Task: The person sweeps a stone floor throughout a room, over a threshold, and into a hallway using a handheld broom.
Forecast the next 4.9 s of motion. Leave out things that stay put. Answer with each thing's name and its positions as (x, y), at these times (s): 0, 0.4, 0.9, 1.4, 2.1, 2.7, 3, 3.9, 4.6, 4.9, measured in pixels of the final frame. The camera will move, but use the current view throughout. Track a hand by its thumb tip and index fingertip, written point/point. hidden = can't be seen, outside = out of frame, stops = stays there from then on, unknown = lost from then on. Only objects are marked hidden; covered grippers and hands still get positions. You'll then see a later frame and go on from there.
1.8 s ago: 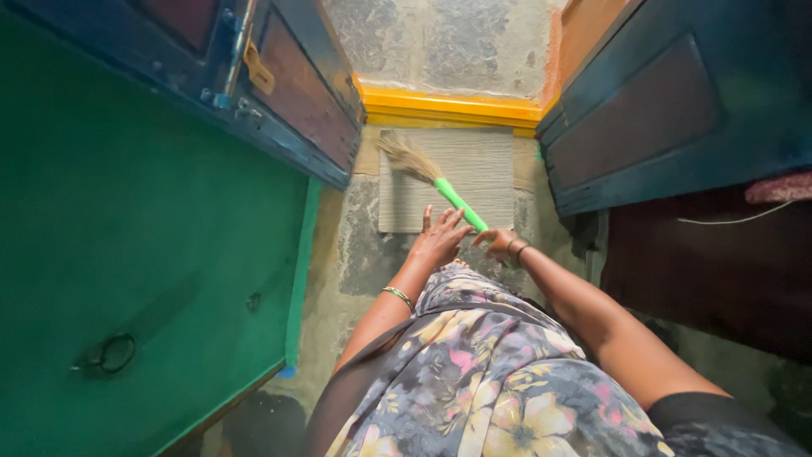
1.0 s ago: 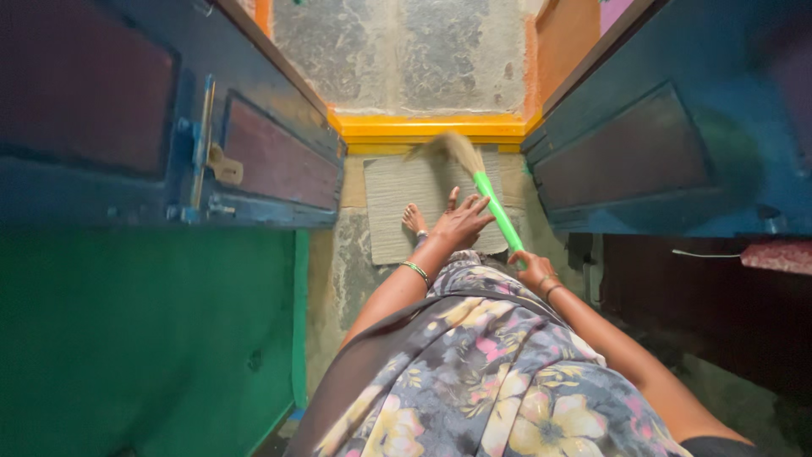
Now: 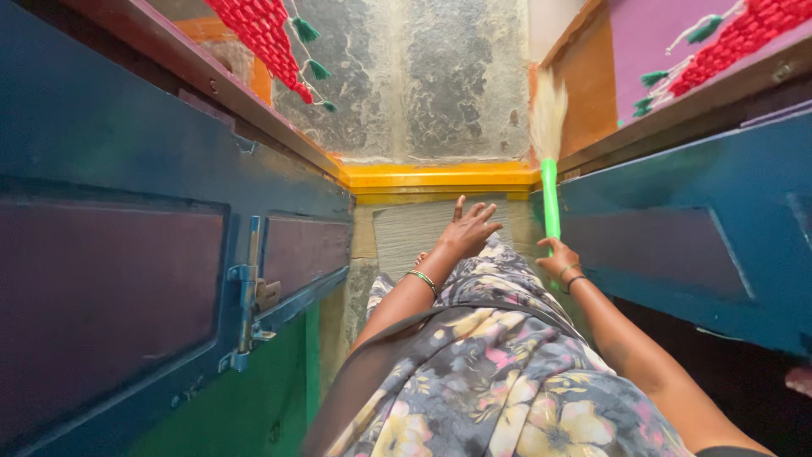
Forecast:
grass broom with green handle: (548, 170) (493, 143) (465, 85) (500, 83) (417, 54) outside outside outside outside outside
left hand: (481, 241)/(501, 227) (464, 188)/(479, 172) (484, 137)/(495, 116) (493, 119)/(503, 98) (468, 27)/(484, 12) outside outside outside outside outside
right hand: (536, 260)/(537, 243) (487, 182)/(483, 177) (536, 164)/(521, 156) (569, 114)/(552, 117) (494, 66)/(482, 75) outside outside outside outside outside

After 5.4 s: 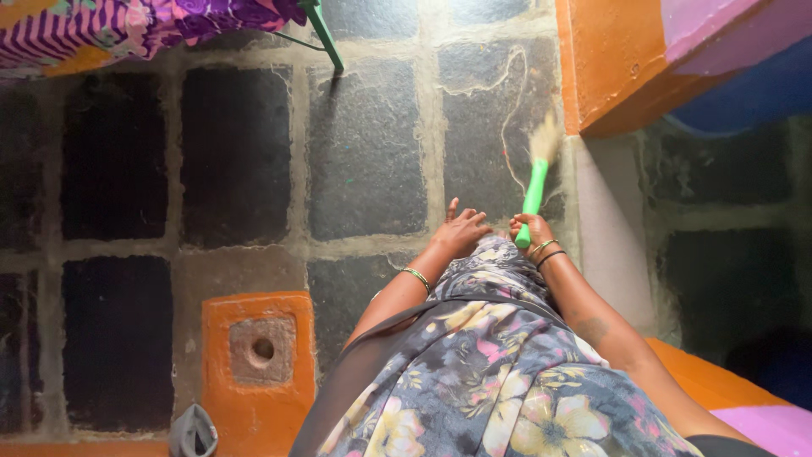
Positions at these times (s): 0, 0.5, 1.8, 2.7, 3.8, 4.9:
grass broom with green handle: (539, 168) (509, 112) outside outside outside outside
left hand: (470, 240)/(489, 232) (479, 164)/(494, 146) (487, 43)/(497, 25) (460, 1)/outside outside outside
right hand: (513, 209)/(514, 212) (501, 148)/(503, 149) (504, 40)/(503, 47) outside outside outside

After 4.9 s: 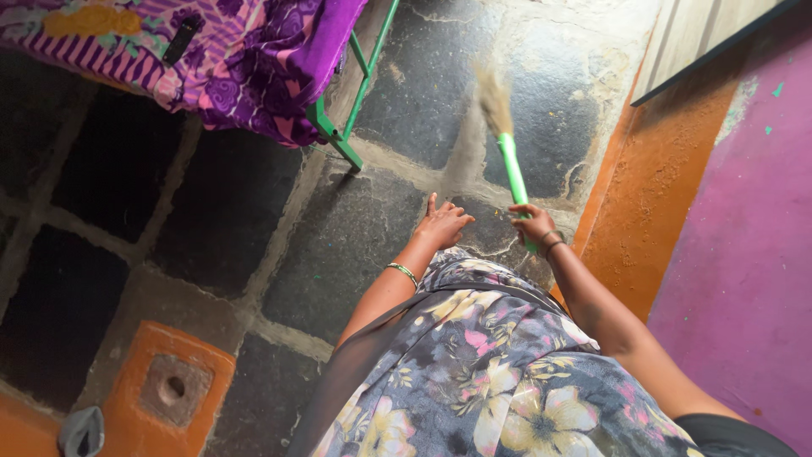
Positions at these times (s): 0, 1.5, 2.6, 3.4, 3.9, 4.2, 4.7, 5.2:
grass broom with green handle: (505, 143) (452, 144) (456, 68) (482, 47) (486, 13) (469, 47) (457, 227) (407, 221)
left hand: (455, 234)/(473, 218) (473, 220)/(484, 201) (455, 129)/(465, 112) (488, 81)/(492, 63) (501, 104)/(500, 87) (486, 120)/(481, 93) (488, 203)/(471, 181) (484, 278)/(464, 264)
right hand: (511, 223)/(509, 211) (488, 207)/(481, 198) (527, 76)/(523, 81) (587, 35)/(571, 46) outside/(562, 8) (583, 29)/(559, 38) (545, 123)/(532, 144) (489, 189)/(469, 197)

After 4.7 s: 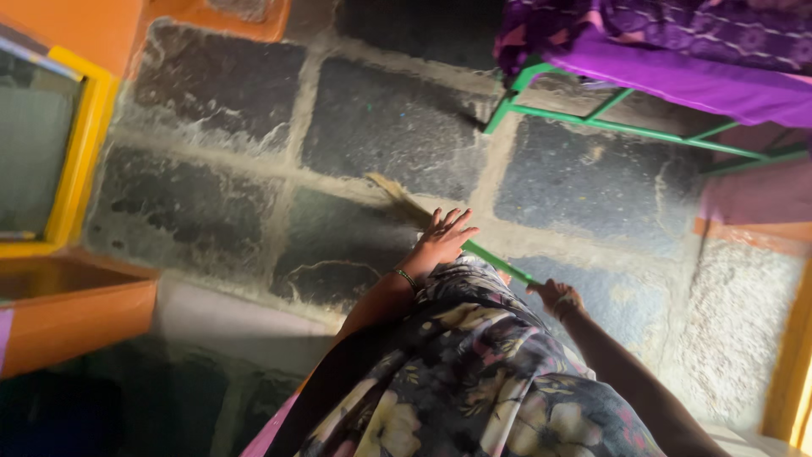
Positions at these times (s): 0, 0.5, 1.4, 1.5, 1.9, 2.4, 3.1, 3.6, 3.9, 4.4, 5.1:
grass broom with green handle: (430, 223) (428, 170) (348, 143) (365, 124) (329, 85) (267, 163) (339, 148) (319, 216) (397, 233) (505, 335) (517, 339)
left hand: (456, 248)/(475, 227) (381, 253)/(392, 231) (304, 205)/(311, 186) (294, 196)/(303, 173) (288, 174)/(298, 151) (234, 158)/(251, 143) (247, 190)/(269, 183) (300, 213)/(322, 209) (346, 235)/(370, 233) (398, 277)/(422, 288) (473, 296)/(492, 315)
right hand: (545, 294)/(522, 286) (470, 247)/(460, 230) (405, 192)/(390, 188) (399, 181)/(388, 172) (350, 170)/(348, 157) (305, 208)/(298, 202) (308, 236)/(315, 221) (328, 277)/(323, 265) (389, 316)/(385, 299) (420, 380)/(450, 381) (455, 346)/(456, 347)

